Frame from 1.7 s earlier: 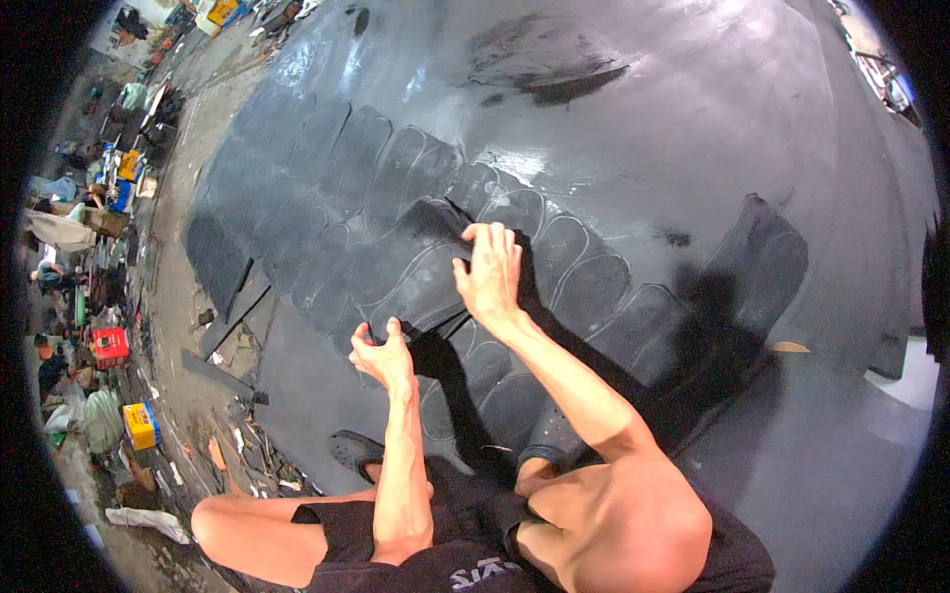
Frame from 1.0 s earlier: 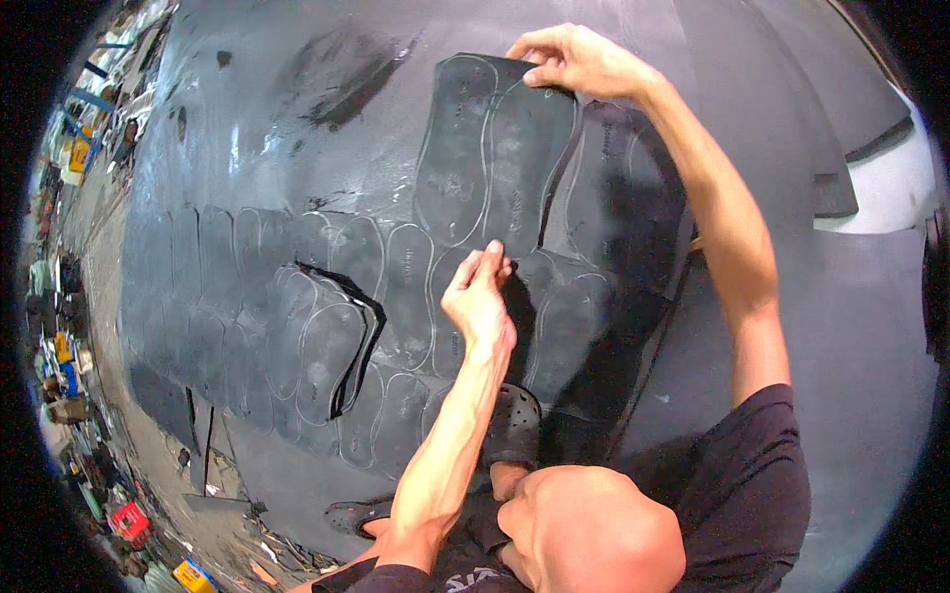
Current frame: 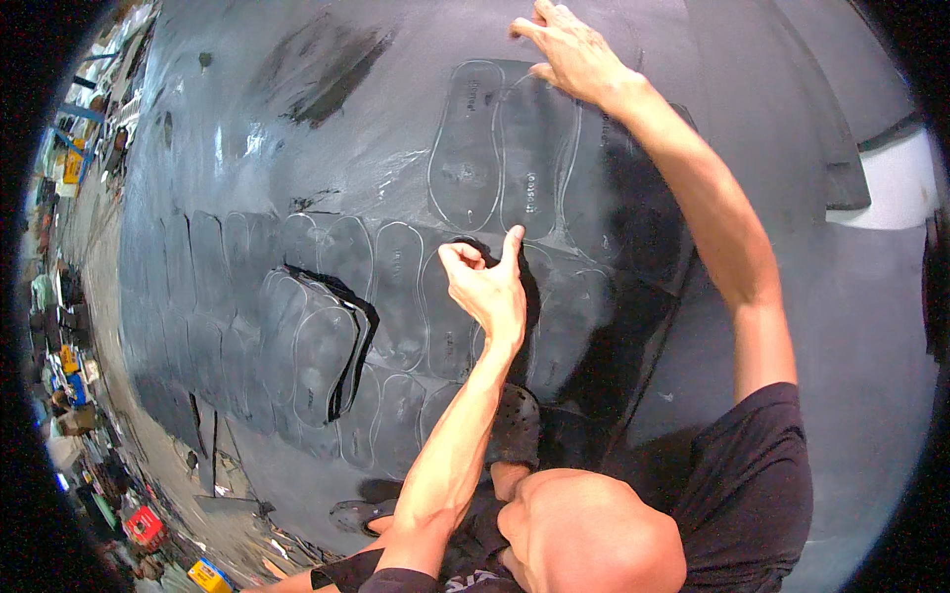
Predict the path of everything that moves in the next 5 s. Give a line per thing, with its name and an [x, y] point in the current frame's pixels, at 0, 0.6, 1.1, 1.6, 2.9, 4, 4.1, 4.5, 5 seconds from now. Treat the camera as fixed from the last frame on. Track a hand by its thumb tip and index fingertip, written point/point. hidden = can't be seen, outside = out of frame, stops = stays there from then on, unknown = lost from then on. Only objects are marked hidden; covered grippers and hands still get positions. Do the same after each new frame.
black rubber double-sole sheet: [312, 344] [312, 344] [319, 329] [314, 336] [394, 131] [414, 127] stops
black rubber double-sole sheet: hidden hidden hidden hidden [310, 345] [310, 345] [309, 350] [303, 345] [273, 292]
left hand: [516, 233]/[477, 241] [347, 361]/[323, 352] [253, 420]/[251, 415] [248, 412]/[247, 409] [393, 214]/[384, 221] [324, 399]/[304, 422] [328, 401]/[303, 420] [313, 394]/[301, 383] [254, 358]/[232, 356]
right hand: [530, 57]/[513, 25] [441, 220]/[447, 161] [350, 303]/[368, 257] [345, 313]/[348, 273] [411, 63]/[405, 51] [344, 280]/[323, 232] [333, 314]/[318, 267] [326, 314]/[321, 272] [327, 238]/[336, 215]

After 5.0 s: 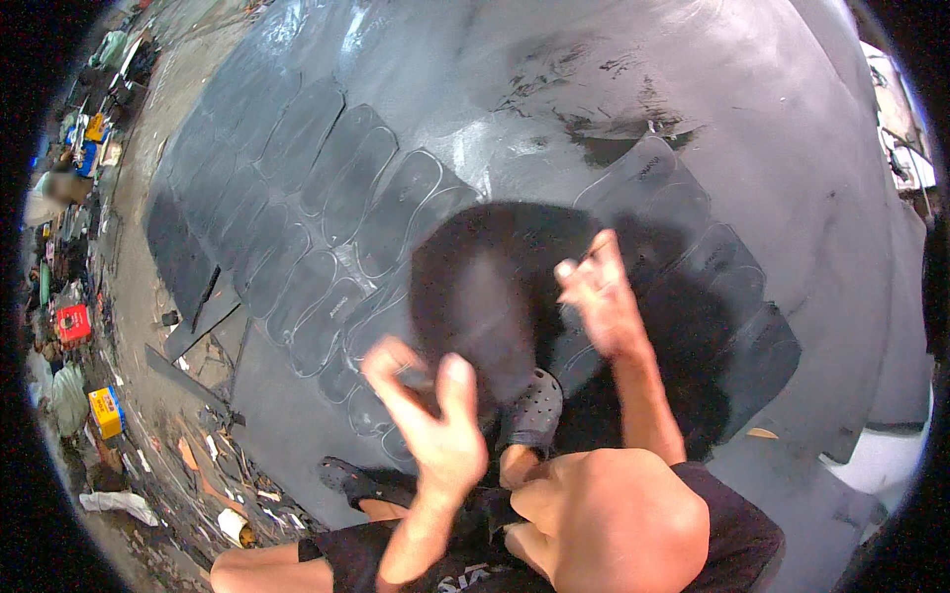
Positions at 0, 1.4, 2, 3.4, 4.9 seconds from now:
black rubber double-sole sheet: [490, 289] [562, 142] [571, 136] stops
black rubber double-sole sheet: hidden [421, 304] [425, 316] [445, 36] [482, 94]
left hand: [456, 364]/[415, 338] [550, 250]/[548, 225] [423, 379]/[386, 378] [343, 225]/[319, 215] [473, 200]/[457, 179]
right hand: [560, 269]/[579, 254] [548, 90]/[567, 50] [430, 352]/[386, 332] outside [468, 50]/[482, 14]

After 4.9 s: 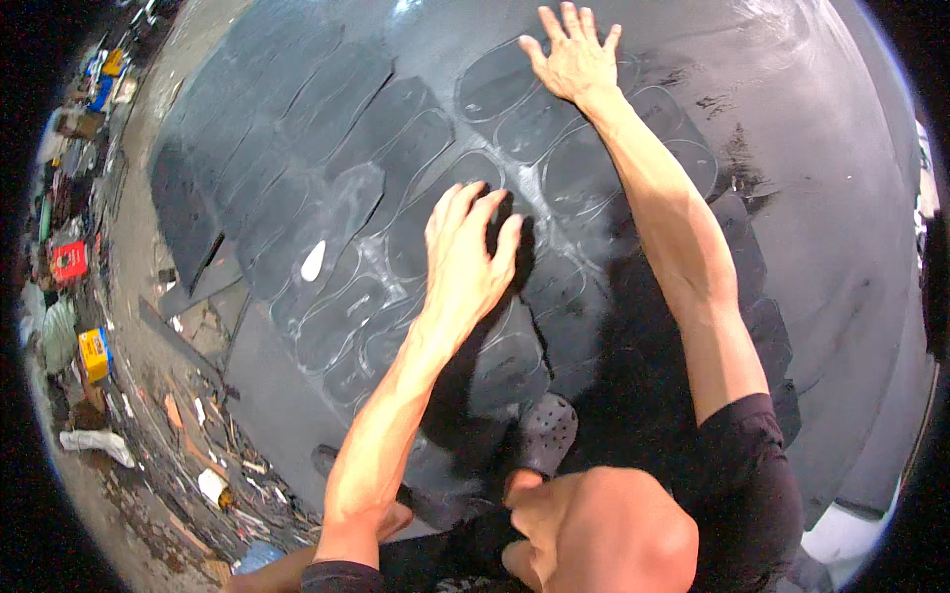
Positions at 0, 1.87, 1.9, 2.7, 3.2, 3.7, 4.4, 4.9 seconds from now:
black rubber double-sole sheet: [534, 95] hidden hidden hidden outside stops
narrow black rubber single-sole piece: [338, 222] [286, 232] [280, 226] [298, 148] [456, 43] [418, 45] [477, 19] [480, 15]
black rubber double-sole sheet: [482, 356] [250, 145] [258, 148] [251, 129] stops
stack of black rubber sole sheets: [487, 360] [258, 149] [265, 152] [258, 136] stops
left hand: [512, 224]/[497, 195] [246, 173]/[248, 184] [250, 170]/[249, 191] [235, 141]/[200, 146] [439, 159]/[434, 139] [368, 104]/[370, 96] [434, 79]/[420, 82] [431, 87]/[411, 69]
right hand: [526, 41]/[549, 4] [331, 255]/[296, 212] [323, 256]/[290, 207] [312, 168]/[322, 173] [480, 62]/[496, 79] [536, 56]/[544, 59] [549, 0]/[561, 1] [550, 4]/outside

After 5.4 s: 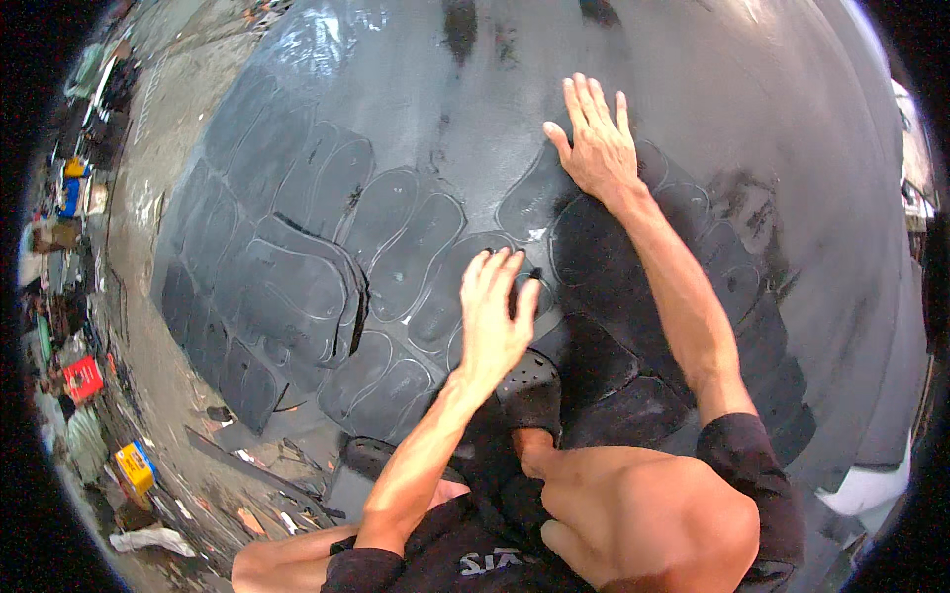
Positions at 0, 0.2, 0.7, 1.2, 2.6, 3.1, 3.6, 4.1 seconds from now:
black rubber double-sole sheet: [294, 294] [294, 294] [308, 289] [301, 285] [481, 126] stops
left hand: [529, 286]/[514, 255] [313, 289]/[294, 279] [263, 309]/[236, 300] [304, 283]/[304, 271] [458, 204]/[457, 207] [473, 208]/[463, 157] [277, 297]/[243, 285] [278, 283]/[263, 271]
right hand: [552, 126]/[572, 82] [515, 203]/[531, 153] [508, 275]/[508, 220] [453, 342]/[446, 310] [535, 72]/[530, 53] [505, 61]/[503, 17] [458, 148]/[453, 103] [461, 210]/[453, 161]

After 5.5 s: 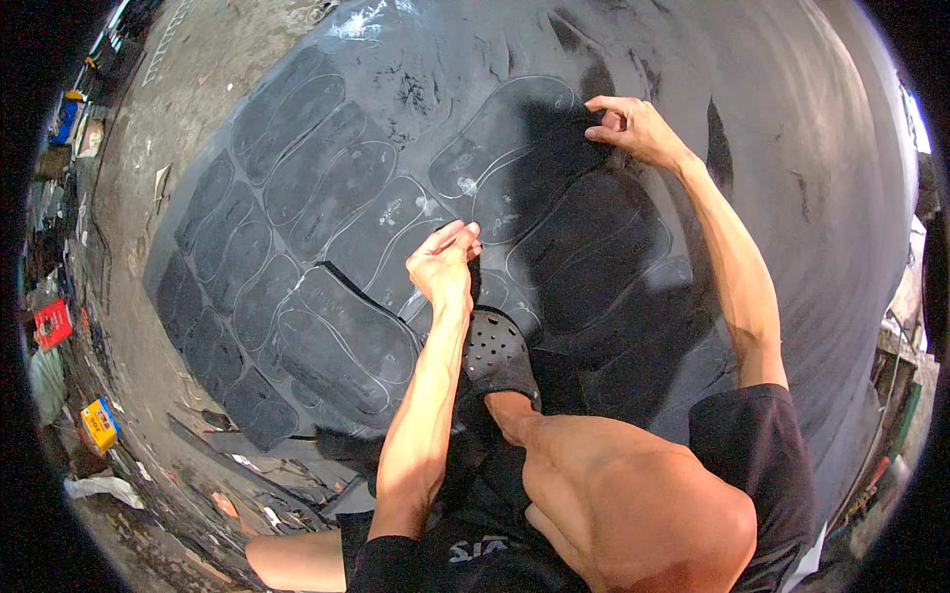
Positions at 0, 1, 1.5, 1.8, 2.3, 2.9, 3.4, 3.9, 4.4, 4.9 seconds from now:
black rubber double-sole sheet: [344, 341] [356, 340] [346, 359] [343, 342] [347, 365] [445, 236] [444, 81] [445, 81] [438, 87] [444, 82]
left hand: [472, 226]/[462, 224] [322, 336]/[284, 314] [346, 365]/[332, 350] [366, 368]/[361, 356] [259, 348]/[257, 336] [414, 310]/[403, 323] [407, 143]/[394, 144] [403, 144]/[376, 131] [396, 194]/[375, 163] [329, 364]/[275, 367]
right hand: [591, 130]/[590, 108] [478, 232]/[484, 178] [378, 320]/[342, 270] [375, 330]/[329, 302] [393, 203]/[358, 240] [539, 232]/[530, 173] [515, 53]/[515, 34] [515, 49]/[518, 24] [445, 52]/[451, 18] [405, 254]/[399, 211]

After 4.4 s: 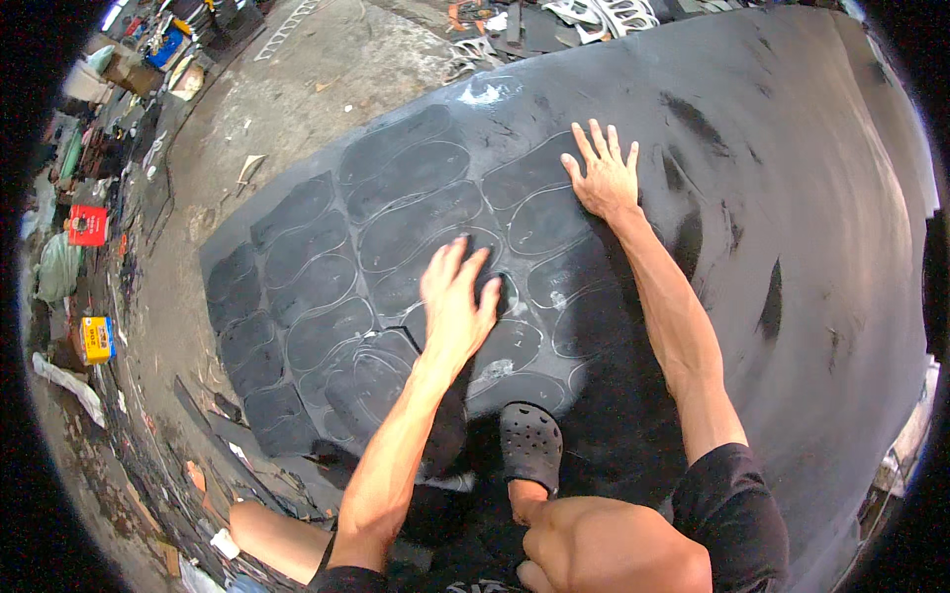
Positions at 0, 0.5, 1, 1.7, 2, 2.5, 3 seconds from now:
black rubber double-sole sheet: [374, 388] [374, 388] [400, 450] [546, 195] [526, 108] stops
left hand: [492, 285]/[481, 250] [369, 406]/[315, 390] [413, 490]/[386, 445] [478, 245]/[469, 244] [478, 154]/[470, 157] stops
right hand: [566, 160]/[579, 126] [481, 340]/[487, 299] [463, 453]/[421, 448] [626, 203]/[628, 177] [584, 85]/[585, 73] stops

